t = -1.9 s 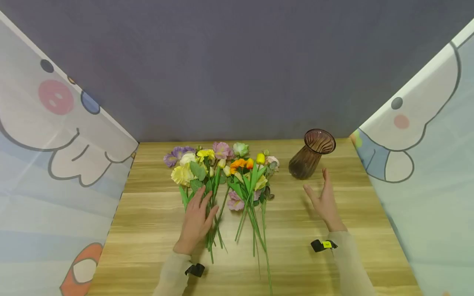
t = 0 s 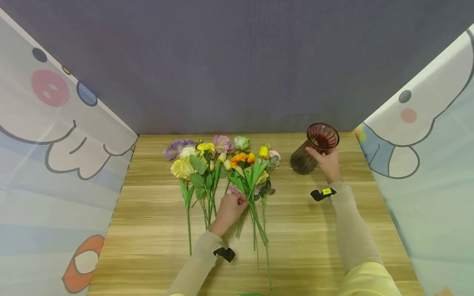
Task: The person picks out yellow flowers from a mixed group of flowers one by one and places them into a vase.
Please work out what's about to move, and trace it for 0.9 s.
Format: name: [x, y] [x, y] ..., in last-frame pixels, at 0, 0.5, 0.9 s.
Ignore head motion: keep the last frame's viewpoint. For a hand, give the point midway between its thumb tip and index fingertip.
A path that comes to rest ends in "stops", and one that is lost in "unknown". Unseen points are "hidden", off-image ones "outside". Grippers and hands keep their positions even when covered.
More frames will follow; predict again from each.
yellow tulip: [264, 151] [283, 95] [293, 32]
left hand: [248, 205] [266, 167] [288, 124]

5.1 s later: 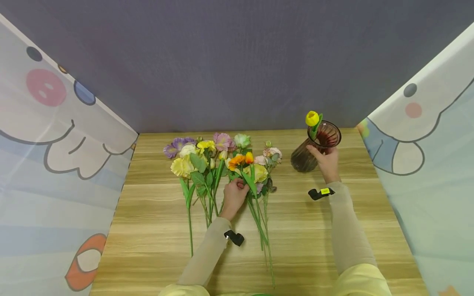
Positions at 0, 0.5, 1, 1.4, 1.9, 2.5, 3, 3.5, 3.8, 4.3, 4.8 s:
orange marigold: [237, 162] [226, 156] [216, 132] [229, 108] [282, 102] [288, 117] stops
left hand: [245, 187] [242, 176] [243, 147] [261, 119] [300, 115] [297, 142] [276, 174] [260, 180] [256, 184] [253, 186] [250, 183]

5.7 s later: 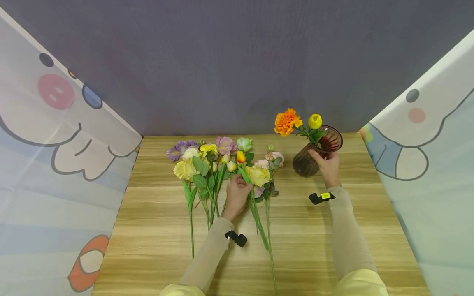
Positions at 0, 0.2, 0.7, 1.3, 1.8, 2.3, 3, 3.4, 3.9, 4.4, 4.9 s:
orange-yellow tulip: [241, 156] [239, 146] [225, 121] [254, 100] [284, 117] [328, 138] stops
left hand: [246, 181] [245, 172] [252, 142] [285, 119] [300, 128] [288, 150] [268, 182] [257, 187] [249, 189] [243, 191] [241, 190]

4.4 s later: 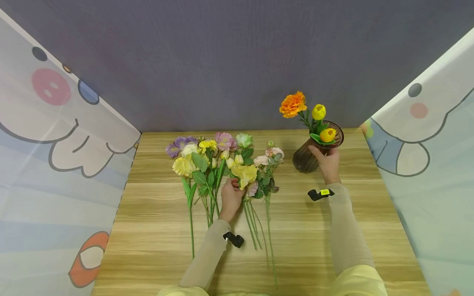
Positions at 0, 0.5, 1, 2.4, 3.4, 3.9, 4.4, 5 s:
cream tulip: [238, 160] [240, 160] [236, 157] [218, 106] [257, 110] [282, 115] stops
left hand: [242, 187] [240, 186] [240, 183] [256, 117] [285, 120] [299, 150] [276, 171] [259, 183]

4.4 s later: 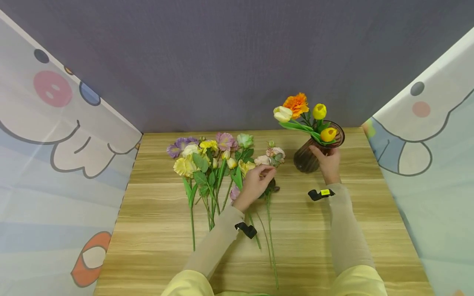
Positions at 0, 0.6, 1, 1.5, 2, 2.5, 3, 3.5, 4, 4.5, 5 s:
cream tulip: [232, 163] [232, 163] [232, 163] [230, 163] [229, 163] [226, 160] [221, 141] [202, 125] [204, 115] [223, 113] [260, 121]
left hand: [276, 171] [260, 183] [250, 185] [242, 187] [235, 188] [232, 179] [232, 165] [232, 140] [242, 125] [258, 122] [286, 130]

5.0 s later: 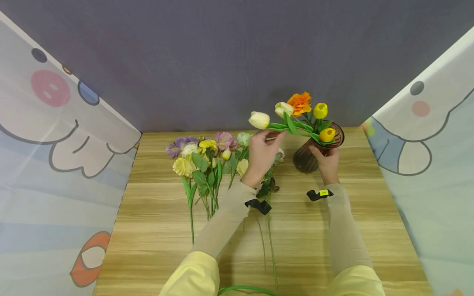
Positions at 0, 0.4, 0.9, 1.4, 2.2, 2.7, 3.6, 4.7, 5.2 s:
cream tulip: [259, 120] [275, 120] [296, 116] [305, 119] stops
pale yellow ruffled flower: [243, 168] [243, 168] [243, 168] [243, 168] [243, 168] [247, 172] [247, 172] [252, 130] [267, 117]
left hand: [286, 130] [301, 131] [311, 132] [298, 152] [256, 184] [247, 190] [245, 190] [259, 149] [274, 132]

